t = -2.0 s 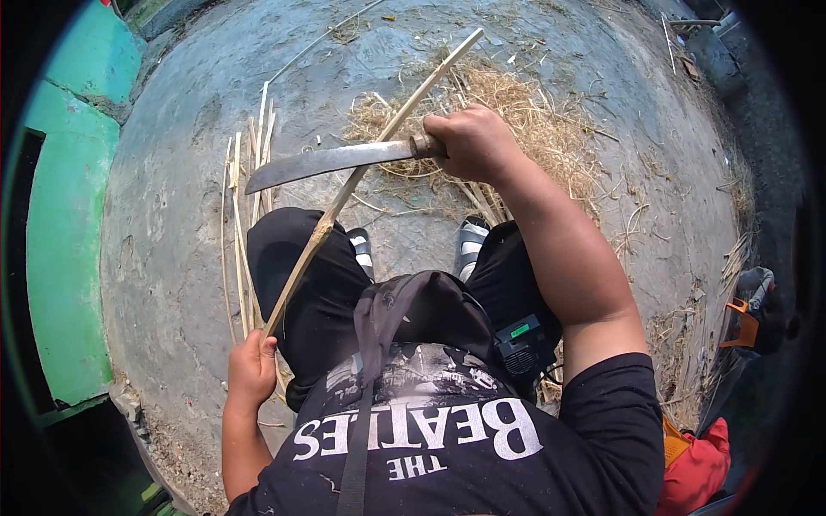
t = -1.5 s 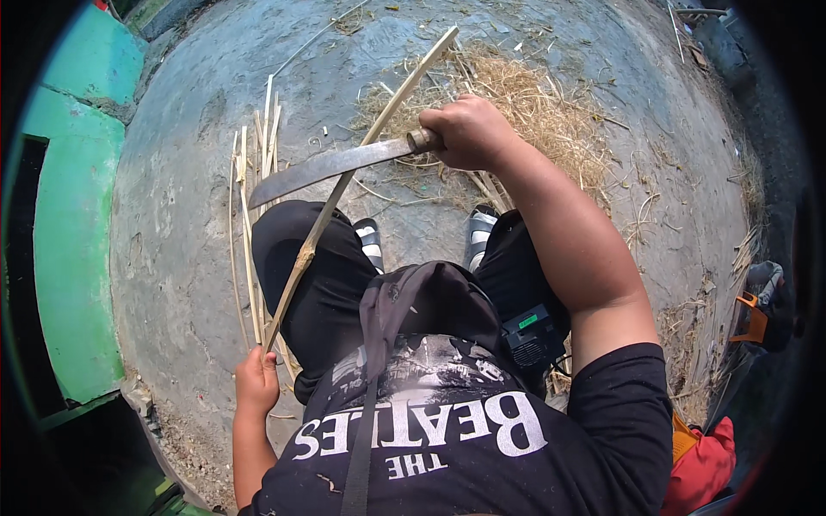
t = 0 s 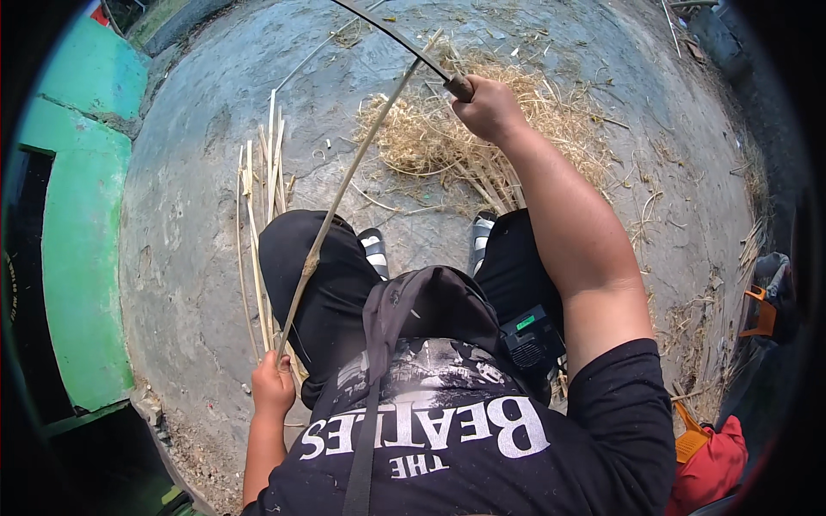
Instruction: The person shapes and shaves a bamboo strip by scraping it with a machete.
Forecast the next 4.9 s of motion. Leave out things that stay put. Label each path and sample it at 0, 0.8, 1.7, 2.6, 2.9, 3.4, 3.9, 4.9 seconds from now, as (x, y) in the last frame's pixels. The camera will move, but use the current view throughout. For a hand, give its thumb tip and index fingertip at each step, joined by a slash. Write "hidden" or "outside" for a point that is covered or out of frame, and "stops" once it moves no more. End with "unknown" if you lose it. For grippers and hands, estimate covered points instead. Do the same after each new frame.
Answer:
machete with wooden handle: (399, 39) (352, 116) (352, 122) (328, 187) (366, 94) (354, 117) (345, 133) (378, 72)
long bamboo strip: (343, 187) (333, 188) (339, 192) (343, 191) (340, 185) (343, 186) (346, 179) (322, 163)
left hand: (283, 355)/(279, 360) (292, 349)/(291, 362) (290, 345)/(288, 357) (293, 345)/(292, 355) (293, 340)/(291, 352) (293, 339)/(290, 352) (293, 338)/(289, 351) (260, 345)/(264, 359)
right hand: (450, 99)/(452, 100) (431, 145)/(425, 140) (430, 142)/(427, 137) (415, 162)/(416, 156) (434, 124)/(433, 121) (440, 130)/(442, 126) (430, 132)/(434, 130) (452, 112)/(449, 105)

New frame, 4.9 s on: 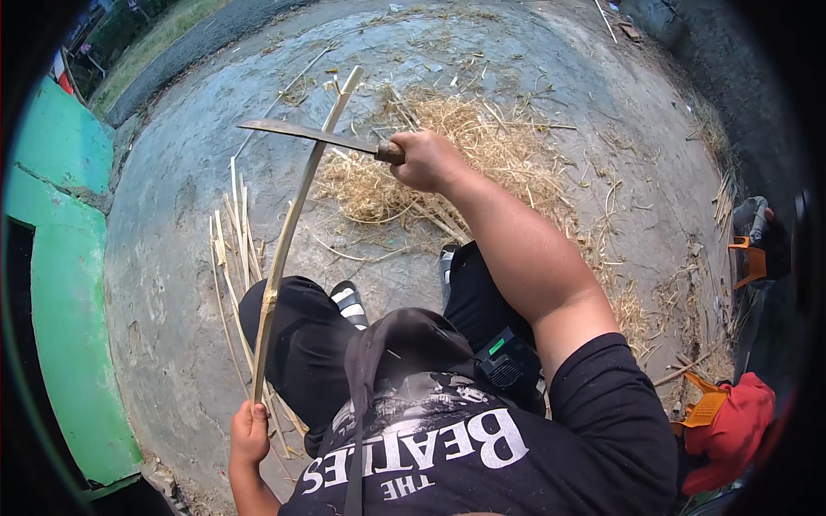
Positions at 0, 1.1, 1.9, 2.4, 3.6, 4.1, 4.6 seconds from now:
machete with wooden handle: (327, 138) (299, 218) (347, 127) (359, 135) (347, 85) (269, 253) (292, 221)
long bamboo strip: (289, 230) (292, 243) (287, 251) (303, 263) (279, 212) (282, 221) (303, 233)
left hand: (258, 406)/(264, 418) (271, 410)/(279, 417) (259, 421)/(267, 435) (255, 422)/(256, 438) (266, 384)/(276, 404) (276, 362)/(280, 376) (281, 370)/(282, 385)
right hand: (398, 165)/(395, 158) (372, 208)/(367, 201) (406, 170)/(402, 166) (420, 161)/(414, 155) (397, 142)/(400, 137) (350, 223)/(350, 217) (369, 220)/(366, 214)

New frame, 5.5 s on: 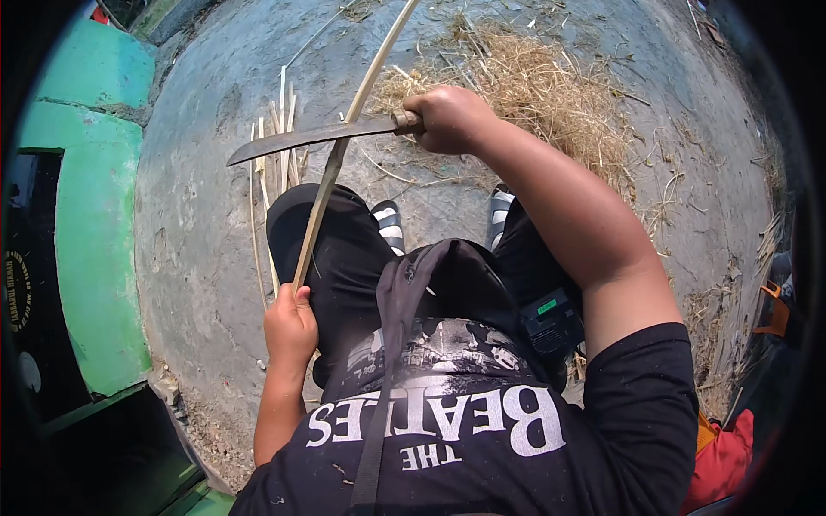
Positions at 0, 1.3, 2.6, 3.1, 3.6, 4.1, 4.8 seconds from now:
machete with wooden handle: (324, 133) (331, 128) (347, 125) (321, 175) (339, 125) (328, 159) (314, 176)
long bamboo strip: (342, 142) (352, 132) (357, 155) (359, 153) (361, 150) (360, 155) (357, 147)
left hand: (305, 287)/(300, 303) (302, 288)/(298, 303) (300, 315)/(298, 326) (302, 313)/(297, 321) stops
right hand: (421, 140)/(413, 134) (433, 126)/(425, 120) (427, 148)/(428, 134) (416, 163)/(413, 154) (419, 140)/(418, 132) (424, 148)/(417, 141) (408, 145)/(407, 139)

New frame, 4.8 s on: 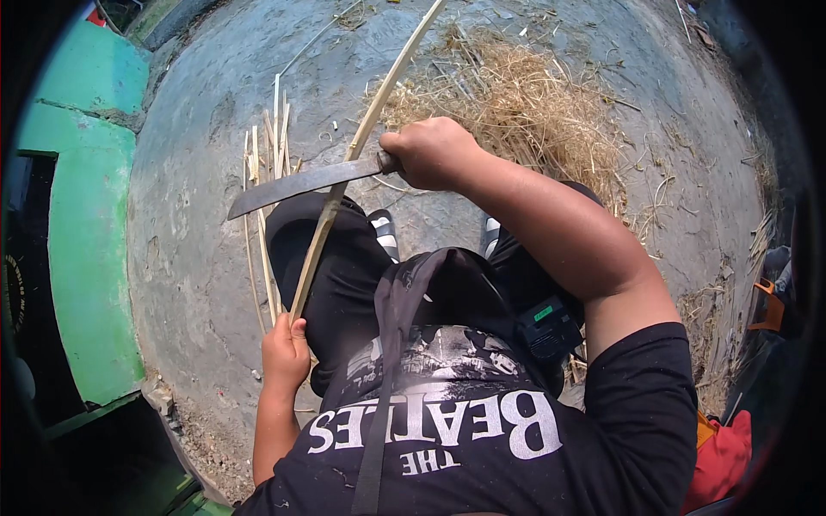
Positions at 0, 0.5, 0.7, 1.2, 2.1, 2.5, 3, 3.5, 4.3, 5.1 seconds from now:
machete with wooden handle: (311, 179) (349, 110) (322, 151) (361, 94) (326, 153) (326, 153) (340, 141) (352, 102) (347, 103) (334, 137)
long bamboo strip: (354, 151) (352, 155) (349, 154) (345, 175) (352, 171) (354, 169) (354, 160) (351, 168) (352, 162) (341, 163)
left hand: (303, 312)/(297, 325) (300, 310)/(296, 323) (297, 317)/(296, 329) (292, 339)/(289, 345) (296, 336)/(291, 337) (298, 334)/(292, 336) (299, 330)/(296, 337) (297, 326)/(292, 340) (294, 325)/(292, 337) (299, 322)/(300, 342)
right hand: (405, 149)/(404, 143) (430, 126)/(424, 120) (420, 135)/(414, 129) (433, 127)/(426, 121) (427, 137)/(422, 132) (424, 139)/(419, 132) (433, 140)/(434, 132) (434, 125)/(429, 121) (431, 129)/(427, 123) (418, 138)/(415, 130)

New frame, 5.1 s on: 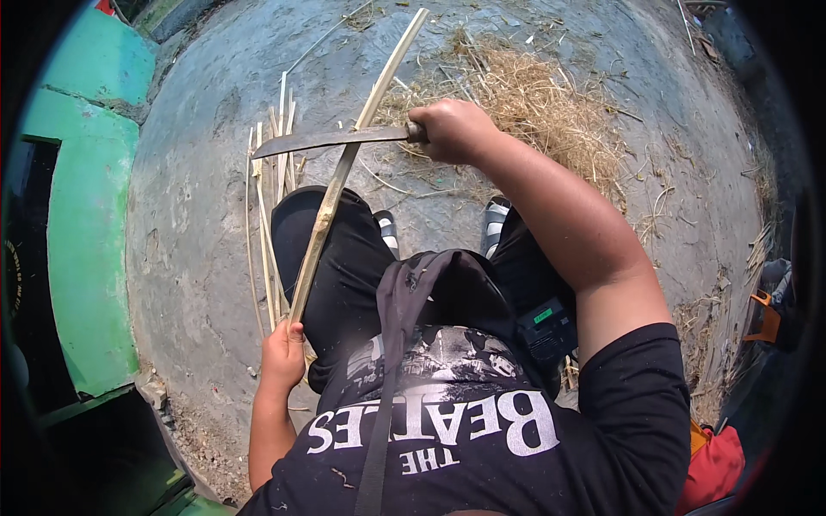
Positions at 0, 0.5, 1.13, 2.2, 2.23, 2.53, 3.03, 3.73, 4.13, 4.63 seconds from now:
machete with wooden handle: (338, 138) (328, 159) (376, 75) (332, 153) (331, 158) (341, 126) (332, 154) (327, 150) (327, 162) (345, 115)
long bamboo strip: (345, 164) (347, 166) (351, 158) (360, 174) (360, 177) (362, 169) (363, 172) (358, 164) (358, 165) (362, 155)
left hand: (298, 322)/(298, 341) (297, 322)/(295, 336) (296, 320)/(294, 335) (299, 327)/(292, 328) stops
right hand: (421, 141)/(419, 134) (418, 144)/(417, 141) (447, 112)/(446, 104) (436, 134)/(430, 126) (432, 136)/(426, 129) (430, 138)/(430, 133) (429, 138)/(425, 133) (433, 137)/(424, 130) (430, 138)/(423, 132) (437, 129)/(432, 122)

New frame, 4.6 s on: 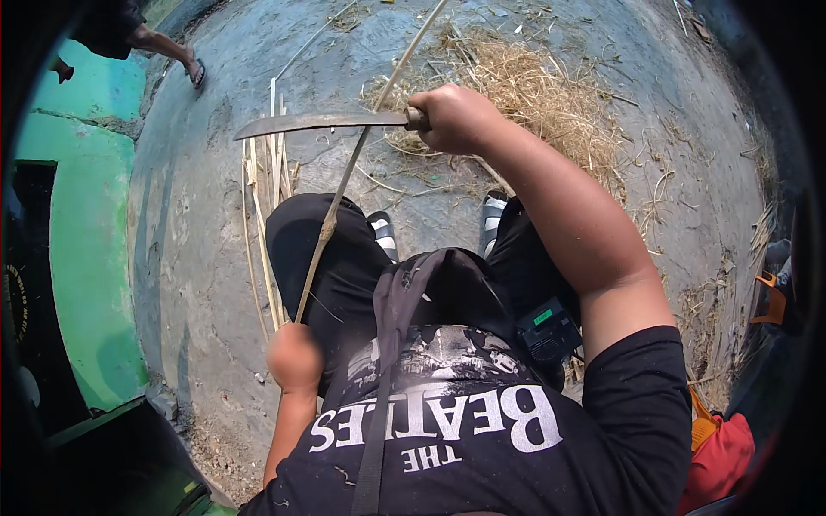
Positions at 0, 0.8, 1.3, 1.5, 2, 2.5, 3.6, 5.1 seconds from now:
machete with wooden handle: (332, 120) (318, 163) (362, 69) (316, 174) (326, 139) (366, 61) (355, 84) (381, 60)
left hand: (301, 327)/(295, 330) (301, 329)/(294, 329) (301, 328)/(294, 328) (301, 332)/(295, 331) (301, 328)/(294, 329) (300, 328)/(294, 328) (290, 341)/(289, 346) (282, 349)/(277, 351)
right hand: (425, 129)/(420, 121) (418, 146)/(413, 139) (434, 106)/(432, 101) (413, 145)/(412, 138) (427, 124)/(425, 120) (442, 104)/(439, 98) (443, 103)/(442, 100) (452, 94)/(455, 90)

